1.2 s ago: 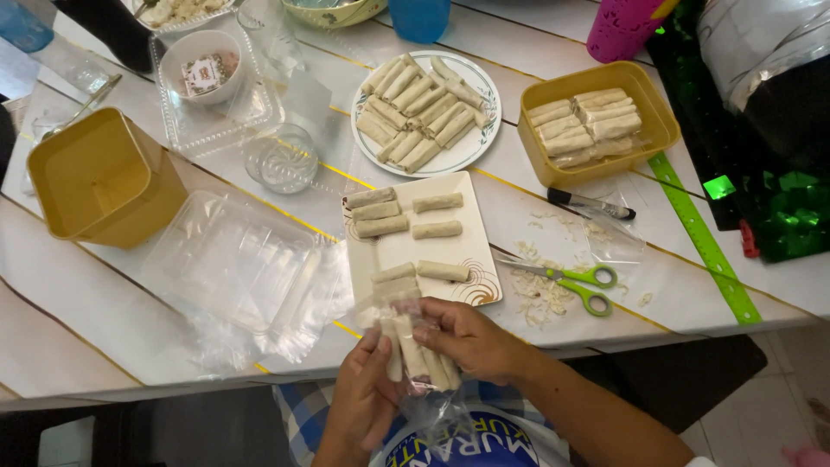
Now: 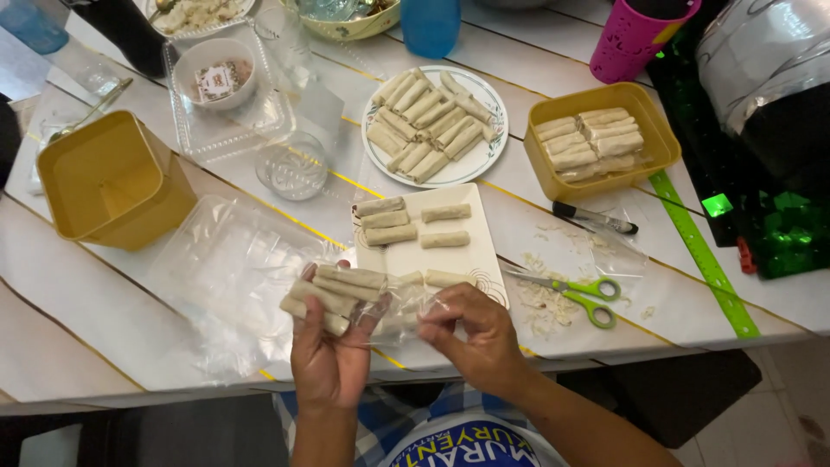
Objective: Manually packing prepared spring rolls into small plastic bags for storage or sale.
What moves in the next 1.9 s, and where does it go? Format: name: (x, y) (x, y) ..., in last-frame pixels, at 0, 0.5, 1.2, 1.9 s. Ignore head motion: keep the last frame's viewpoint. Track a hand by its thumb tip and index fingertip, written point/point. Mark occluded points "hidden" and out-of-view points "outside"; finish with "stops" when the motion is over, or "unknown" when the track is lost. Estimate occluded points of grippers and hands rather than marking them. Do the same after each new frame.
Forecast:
clear plastic bag of spring rolls: (345, 301) (337, 295) (339, 297) (328, 306)
left hand: (311, 299)/(312, 270) (307, 289)/(306, 263) (314, 292)/(295, 270) (329, 295)/(278, 282)
right hand: (421, 333)/(424, 321) (429, 334)/(397, 325) (384, 336)/(388, 330) (359, 336)/(362, 329)

